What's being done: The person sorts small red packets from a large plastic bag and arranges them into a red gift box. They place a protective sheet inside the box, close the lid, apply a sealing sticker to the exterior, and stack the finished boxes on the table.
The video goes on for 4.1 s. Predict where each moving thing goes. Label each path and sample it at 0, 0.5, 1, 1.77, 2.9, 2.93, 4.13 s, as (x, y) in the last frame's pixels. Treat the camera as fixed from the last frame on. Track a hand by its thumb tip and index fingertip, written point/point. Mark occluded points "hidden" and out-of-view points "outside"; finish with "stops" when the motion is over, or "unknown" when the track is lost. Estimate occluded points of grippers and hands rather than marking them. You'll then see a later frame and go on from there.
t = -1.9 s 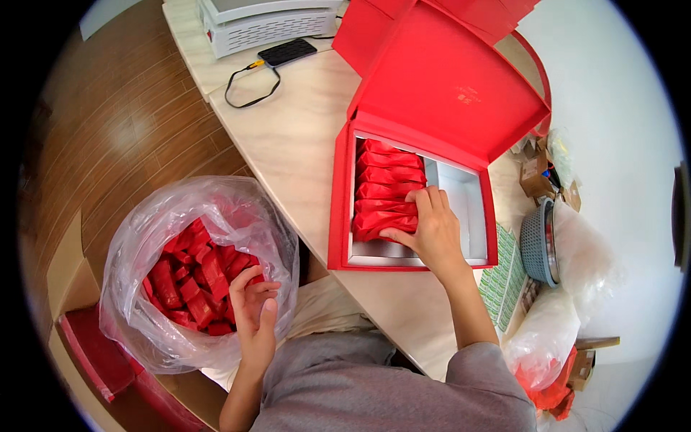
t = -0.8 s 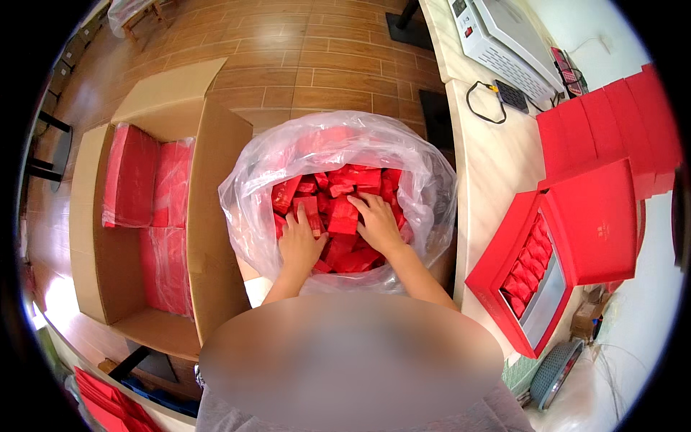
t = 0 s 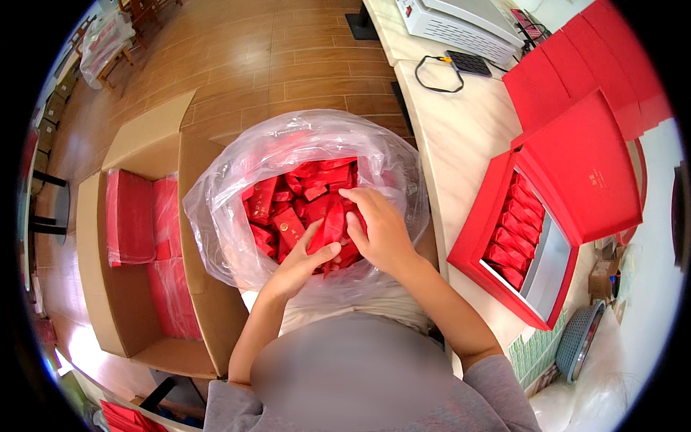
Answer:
small bunch of red packets: (331, 227) (348, 246) (347, 240) (329, 226) (456, 222) (478, 224) (453, 217)
left hand: (339, 246)/(324, 222) (362, 268)/(341, 220) (298, 236)/(336, 222) (297, 195)/(328, 208) (400, 196)/(416, 174) (418, 192)/(433, 171) (483, 221)/(437, 160)
right hand: (348, 219)/(345, 198) (355, 251)/(363, 216) (364, 263)/(370, 234) (360, 287)/(355, 277) (467, 242)/(450, 222) (491, 238)/(466, 224) (478, 264)/(484, 269)

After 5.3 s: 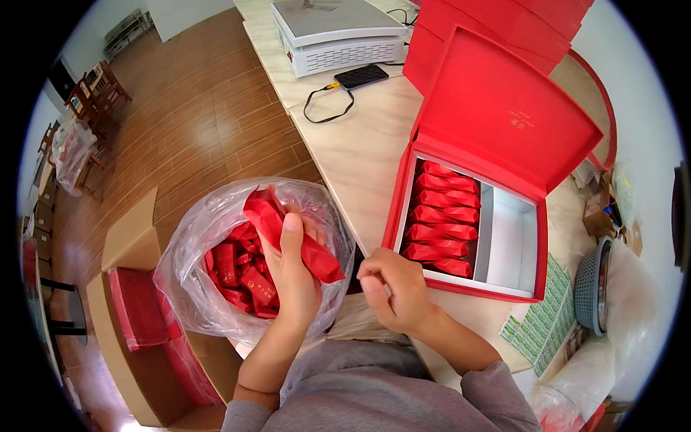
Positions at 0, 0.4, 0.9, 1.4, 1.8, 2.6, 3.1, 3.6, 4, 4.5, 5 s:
small bunch of red packets: (289, 235) (296, 244) (403, 257) (468, 260) (445, 252) (445, 254) (460, 258) stops
left hand: (293, 214)/(290, 197) (302, 229)/(276, 211) (400, 283)/(373, 206) (413, 243)/(445, 213) (409, 229)/(441, 204) (405, 274)/(421, 249) (424, 284)/(435, 251) (446, 266)/(458, 226) (409, 190)/(416, 182) (405, 179)/(409, 173) (406, 161)/(410, 159)
right hand: (356, 284)/(358, 278) (350, 273)/(359, 296) (406, 255)/(383, 253) (473, 275)/(475, 260) (450, 265)/(457, 249) (456, 282)/(454, 256) (480, 264)/(482, 257) (477, 254)/(474, 247) (440, 222)/(449, 182) (428, 233)/(432, 197) (449, 205)/(451, 180)

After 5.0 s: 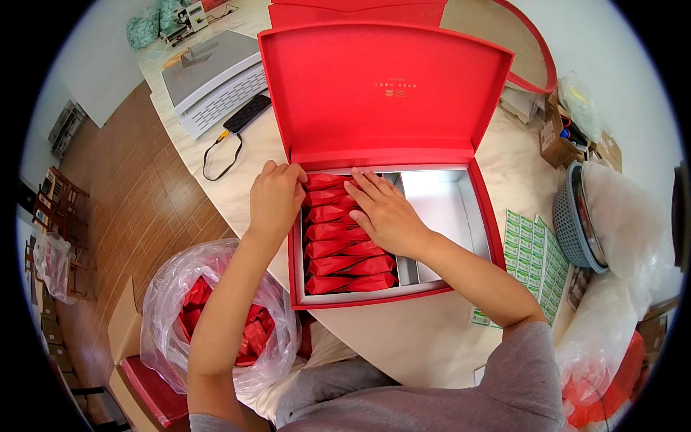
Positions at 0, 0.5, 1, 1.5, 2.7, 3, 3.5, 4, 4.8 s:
left hand: (296, 186)/(299, 182) (346, 211)/(338, 173) (329, 194)/(330, 166) (302, 214)/(306, 205) (303, 234)/(306, 230) (286, 259)/(290, 253) (262, 306)/(265, 301) (220, 327)/(219, 321) (191, 277)/(195, 278)
right hand: (356, 212)/(350, 184) (385, 180)/(380, 174) (382, 182)/(374, 168) unknown

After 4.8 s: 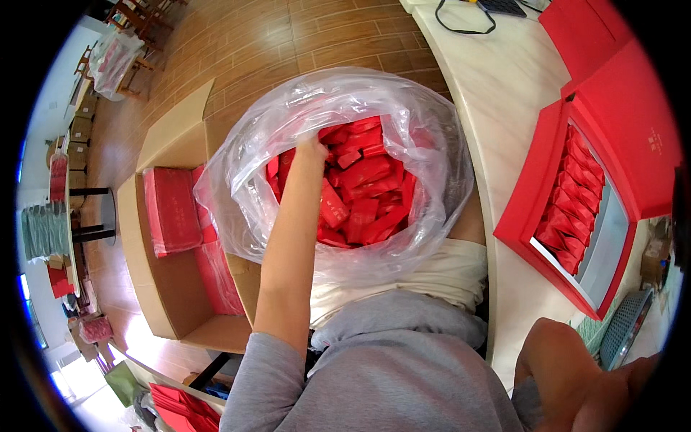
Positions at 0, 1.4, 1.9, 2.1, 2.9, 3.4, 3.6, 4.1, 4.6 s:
pair of red packets: hidden (329, 156) (380, 237) (389, 216) (388, 228) (397, 236) (408, 232) (613, 231) (588, 212)
left hand: (310, 107)/(308, 110) (315, 165)/(314, 167) (349, 204)/(353, 191) (360, 203)/(363, 188) (365, 229)/(373, 193) (394, 255)/(385, 220) (415, 252)/(404, 210) (464, 254)/(455, 184) (436, 260)/(445, 230)

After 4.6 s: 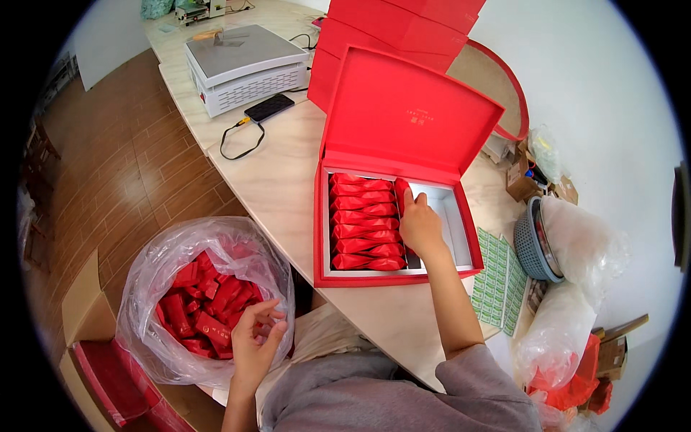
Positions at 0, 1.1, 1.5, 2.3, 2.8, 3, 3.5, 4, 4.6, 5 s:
thick bunch of red packets: hidden hidden hidden hidden (201, 297) (195, 305) (183, 315) (194, 320) (184, 326) (176, 335)
left hand: (283, 325)/(274, 302) (198, 338)/(191, 326) (173, 324)/(167, 311) (129, 327)/(127, 316) (176, 326)/(165, 318) (198, 314)/(181, 306) (173, 334)/(178, 327) (209, 322)/(187, 305) (165, 330)/(180, 313) (170, 334)/(176, 326)
right hand: (408, 219)/(411, 192) (237, 301)/(229, 285) (228, 236)/(236, 221) (160, 312)/(167, 285) (205, 311)/(201, 300) (215, 318)/(205, 303) (210, 311)/(204, 300) (197, 306)/(197, 303) (200, 343)/(190, 319) (200, 350)/(204, 346)

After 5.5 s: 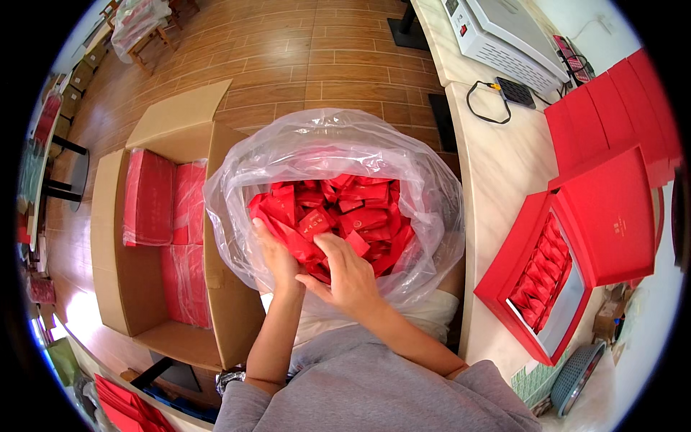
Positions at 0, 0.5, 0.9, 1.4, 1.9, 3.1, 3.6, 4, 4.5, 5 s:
thick bunch of red packets: (287, 232) (294, 235) (290, 258) (305, 258) (300, 267) (332, 244) (346, 247) (412, 274) (580, 304) (569, 280)
left hand: (256, 221)/(281, 209) (291, 227)/(296, 214) (290, 247)/(296, 243) (291, 242)/(306, 238) (294, 252)/(288, 242) (278, 220)/(322, 198) (268, 229)/(322, 193) (350, 261)/(383, 202) (472, 281)/(475, 255) (448, 268)/(454, 265)
right hand: (307, 265)/(320, 238) (321, 244)/(323, 228) (351, 245)/(363, 230) (328, 266)/(320, 263) (322, 241)/(315, 211) (344, 285)/(375, 246) (375, 304)/(389, 305) (404, 314)/(456, 266) (570, 323)/(589, 309) (563, 290)/(582, 274)

